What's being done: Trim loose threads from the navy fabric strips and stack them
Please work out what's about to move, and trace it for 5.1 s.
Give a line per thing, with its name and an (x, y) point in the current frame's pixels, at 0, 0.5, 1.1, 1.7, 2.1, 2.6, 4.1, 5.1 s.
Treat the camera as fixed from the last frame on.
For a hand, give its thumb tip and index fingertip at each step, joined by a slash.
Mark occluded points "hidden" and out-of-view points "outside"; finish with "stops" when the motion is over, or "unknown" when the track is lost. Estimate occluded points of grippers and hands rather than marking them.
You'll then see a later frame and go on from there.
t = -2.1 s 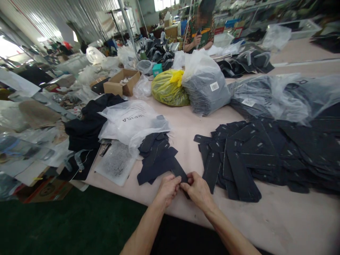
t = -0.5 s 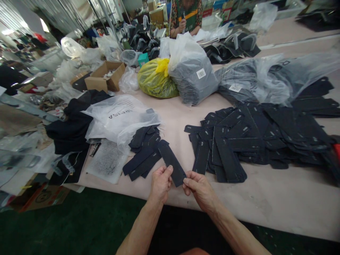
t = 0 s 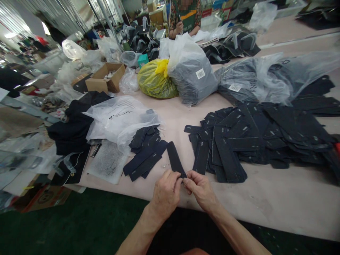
navy fabric strip: (176, 160) (172, 173) (174, 187) (192, 210) (192, 210) (195, 215) hidden hidden
left hand: (179, 180)/(183, 179) (156, 163)/(156, 162) (153, 163)/(154, 170) (171, 175)/(170, 178) (173, 182)/(178, 184) (175, 186)/(178, 191) (113, 210)/(117, 203) (128, 174)/(131, 170)
right hand: (183, 178)/(187, 185) (186, 185)/(188, 191) (191, 200)/(191, 204) (178, 186)/(179, 186) (178, 186)/(180, 188) (182, 189)/(189, 195) (157, 160)/(156, 155) (186, 173)/(187, 172)

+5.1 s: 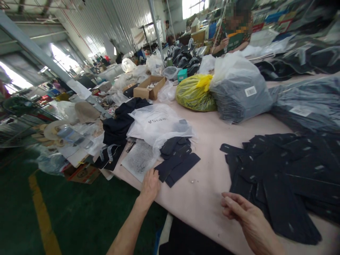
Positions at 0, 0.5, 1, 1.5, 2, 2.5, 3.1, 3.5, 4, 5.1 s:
navy fabric strip: (171, 164) (163, 163) (185, 174) (192, 181) (194, 183) (194, 197) (218, 236) (220, 239) (224, 245) hidden
navy fabric strip: hidden hidden (180, 164) (180, 164) (180, 164) (180, 164) (180, 164) (180, 164) (180, 164) (173, 161)
left hand: (156, 176)/(159, 173) (156, 176)/(159, 178) (185, 187)/(185, 188) (191, 195)/(195, 193) (187, 190)/(190, 193) (166, 175)/(166, 177) (195, 188)/(192, 195) (194, 194)/(195, 197) (199, 205)/(206, 206) (164, 175)/(159, 172)
right hand: (226, 197)/(224, 197) (188, 193)/(187, 193) (194, 193)/(195, 198) (197, 199)/(198, 205) (199, 202)/(203, 210) (210, 216)/(212, 224) (206, 207)/(202, 207) (205, 209)/(204, 210) (206, 210)/(210, 220) (227, 180)/(226, 172)

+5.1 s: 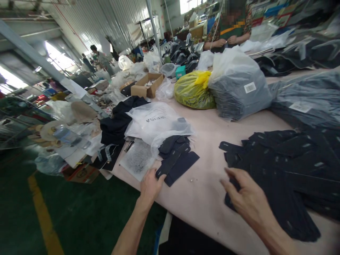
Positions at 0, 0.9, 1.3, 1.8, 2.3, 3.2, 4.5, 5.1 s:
navy fabric strip: (171, 161) (173, 156) (175, 155) (171, 164) (230, 166) hidden hidden hidden
navy fabric strip: (183, 166) (183, 166) (183, 166) (190, 171) (190, 168) (208, 173) (199, 179) (201, 176)
left hand: (163, 175)/(157, 172) (169, 165)/(165, 159) (169, 169)/(164, 167) (166, 173)/(164, 176) (186, 184)/(181, 181) (184, 180)/(183, 180) (199, 205)/(192, 188) (195, 197)/(196, 193)
right hand: (226, 179)/(225, 171) (250, 177)/(258, 170) (220, 183)/(222, 173) (184, 184)/(181, 179) (229, 171)/(228, 170) (210, 183)/(210, 185) unknown

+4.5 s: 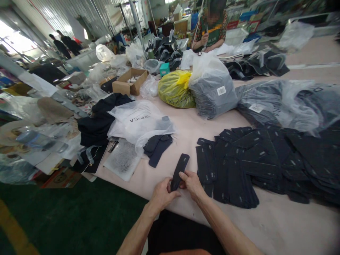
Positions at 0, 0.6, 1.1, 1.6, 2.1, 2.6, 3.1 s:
navy fabric strip: (180, 172) (181, 170) (181, 171) (193, 172) (190, 162) hidden hidden
navy fabric strip: (158, 152) (158, 152) (158, 152) (158, 152) (159, 151) (173, 168) (184, 171)
left hand: (179, 194)/(174, 180) (175, 189)/(177, 185) (172, 184)/(174, 184) (189, 190)/(185, 183) (157, 166)/(152, 162) (168, 183)/(171, 180) (178, 185)/(178, 181)

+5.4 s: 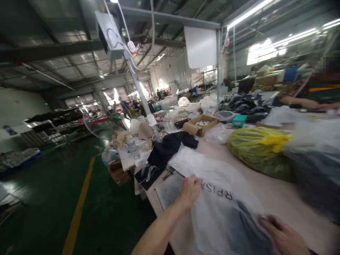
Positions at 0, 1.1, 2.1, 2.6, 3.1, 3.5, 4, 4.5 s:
white translucent CARPISA bag: (220, 198) (181, 150) (183, 161) stops
bunch of navy fabric strips: (249, 230) outside outside stops
navy fabric strip: hidden hidden hidden hidden (259, 234) (260, 242) outside outside
navy fabric strip: hidden hidden hidden hidden (248, 248) (243, 251) outside (191, 214)
left hand: (200, 180)/(200, 184) (166, 154)/(165, 156) (132, 213)/(136, 207) (122, 249)/(130, 239) (144, 240)/(147, 231) (201, 237)/(201, 242) (237, 250)/(233, 254) (192, 214)/(189, 215)
right hand: (258, 212)/(262, 215) (257, 225)/(256, 216) unknown

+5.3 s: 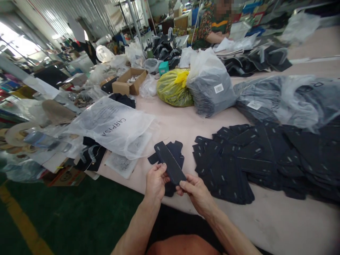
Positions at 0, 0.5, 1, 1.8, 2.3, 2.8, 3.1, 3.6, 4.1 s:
navy fabric strip: (171, 164) (180, 175) (180, 169) (182, 166) (235, 145) stops
navy fabric strip: hidden hidden hidden hidden (174, 160) (177, 155) (185, 161) (194, 157) (222, 146)
left hand: (168, 164)/(164, 166) (172, 172)/(169, 171) (177, 184)/(182, 184) (134, 174)/(135, 170) (131, 196)/(134, 191) (126, 209)/(130, 200) (133, 194)/(134, 193) (162, 177)/(163, 180) (166, 178)/(168, 178)
right hand: (180, 182)/(178, 182) (183, 184)/(181, 186) (183, 184)/(182, 188) (192, 183)/(191, 188) (182, 179)/(186, 171) (181, 169)/(181, 172) (191, 166)/(191, 174) (195, 169)/(196, 169) (179, 185)/(179, 183)

